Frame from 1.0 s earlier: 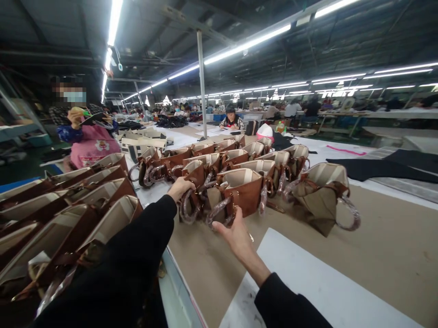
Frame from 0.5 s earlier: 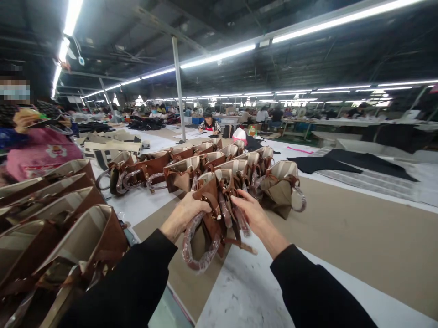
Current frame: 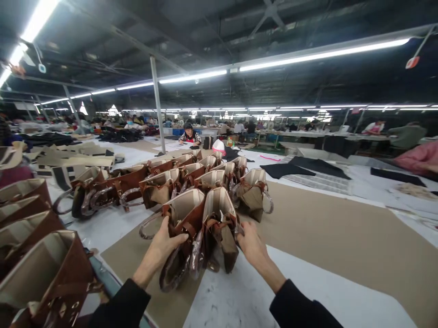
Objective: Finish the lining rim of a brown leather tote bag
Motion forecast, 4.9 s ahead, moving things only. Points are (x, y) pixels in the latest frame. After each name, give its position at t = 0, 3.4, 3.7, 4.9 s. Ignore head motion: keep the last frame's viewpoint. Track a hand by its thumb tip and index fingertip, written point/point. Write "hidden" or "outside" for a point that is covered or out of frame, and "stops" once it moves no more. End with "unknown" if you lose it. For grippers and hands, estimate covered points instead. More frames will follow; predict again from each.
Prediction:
brown leather tote bag: (220, 228) hidden outside outside

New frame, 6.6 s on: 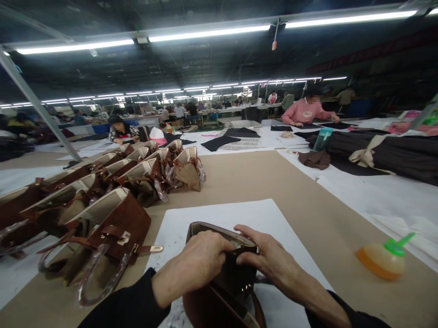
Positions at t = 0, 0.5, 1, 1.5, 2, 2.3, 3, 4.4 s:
brown leather tote bag: (220, 278) (224, 273) (218, 271) (221, 266) (221, 266) (221, 266) (214, 267) (212, 264)
left hand: (224, 257)/(238, 266) (206, 260)/(216, 259) (190, 245)/(201, 232) (194, 233)/(199, 234) (194, 232)/(198, 233) (195, 231)/(196, 236) (194, 229)/(197, 235) (195, 226)/(196, 232)
right hand: (244, 260)/(234, 235) (236, 248)/(238, 252) (232, 243)/(236, 252) (235, 240)/(239, 249) (235, 239)/(240, 249) (235, 237)/(239, 246) (226, 234)/(228, 236) (217, 224)/(221, 230)

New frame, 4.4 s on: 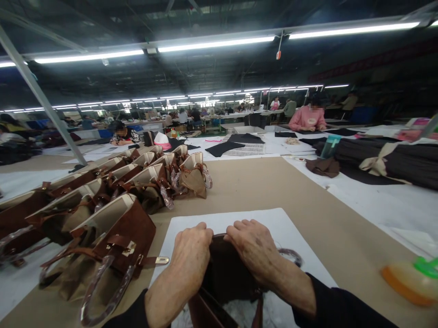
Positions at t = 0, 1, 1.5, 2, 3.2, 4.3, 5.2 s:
brown leather tote bag: (226, 282) (229, 281) (232, 286) (240, 282) (222, 282) (216, 273) (209, 268)
left hand: (206, 239)/(207, 245) (206, 239)/(207, 246) (207, 240)/(212, 245) (218, 307)/(202, 251) (221, 234)/(232, 231) (215, 229)/(218, 234) (211, 223)/(213, 225)
right hand: (230, 236)/(234, 243) (256, 235)/(257, 245) (214, 251)/(220, 249) (238, 238)/(241, 249) (245, 242)/(247, 251) (232, 233)/(235, 236) (229, 223)/(232, 230)

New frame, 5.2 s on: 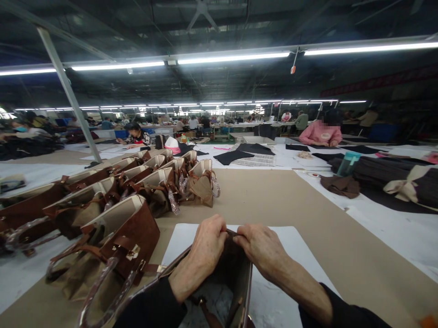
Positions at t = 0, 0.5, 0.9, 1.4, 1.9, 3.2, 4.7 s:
brown leather tote bag: (216, 287) (209, 286) (208, 278) (214, 281) (209, 283) (221, 300) (215, 318)
left hand: (219, 236)/(222, 238) (217, 238)/(224, 231) (207, 248)/(210, 240) (225, 240)/(228, 242) (215, 243)/(219, 239) (200, 263)/(202, 273) (184, 268)/(178, 289)
right hand: (239, 238)/(242, 246) (231, 236)/(233, 245) (235, 238)/(239, 249) (240, 242)/(247, 253) (226, 239)/(223, 244) (229, 249)/(236, 258) (199, 263)/(201, 272)

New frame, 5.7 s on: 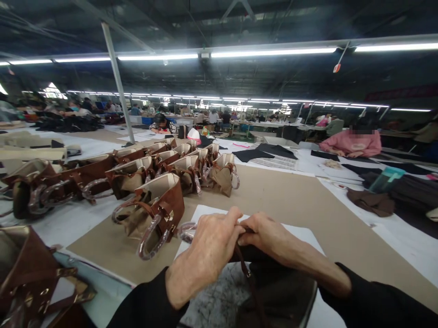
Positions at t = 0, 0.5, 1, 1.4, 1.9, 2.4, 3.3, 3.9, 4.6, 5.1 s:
brown leather tote bag: (270, 284) (256, 250) (230, 264) (242, 270) (236, 263) (234, 259) (230, 260) (230, 258) (229, 256) (232, 254)
left hand: (237, 230)/(240, 228) (218, 241)/(207, 213) unknown
right hand: (242, 240)/(243, 246) (281, 231)/(276, 223) (274, 269)/(269, 265) (287, 259)/(286, 230) (270, 246)/(269, 252) (267, 237)/(263, 240) (237, 235)/(232, 232) (220, 230)/(224, 238) (230, 227)/(232, 229) (239, 228)/(243, 233)

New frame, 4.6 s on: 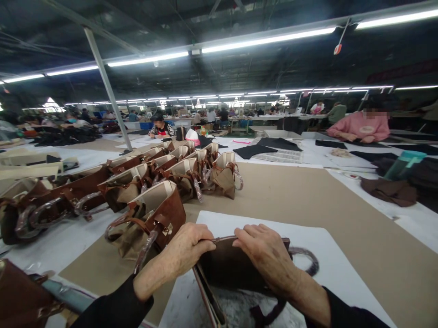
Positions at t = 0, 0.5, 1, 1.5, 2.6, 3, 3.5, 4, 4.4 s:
brown leather tote bag: (236, 281) (239, 278) (243, 279) (249, 285) (246, 289) (257, 310) (262, 303) (259, 299) (258, 297)
left hand: (215, 244)/(209, 258) (217, 244)/(221, 253) stops
right hand: (234, 242)/(238, 244) (245, 241)/(251, 248) (269, 241)/(273, 252) (282, 246)/(286, 261) (234, 234)/(228, 242) (268, 258)/(264, 262) (273, 260)/(272, 269) (270, 258)/(270, 267) (270, 258)/(273, 268)

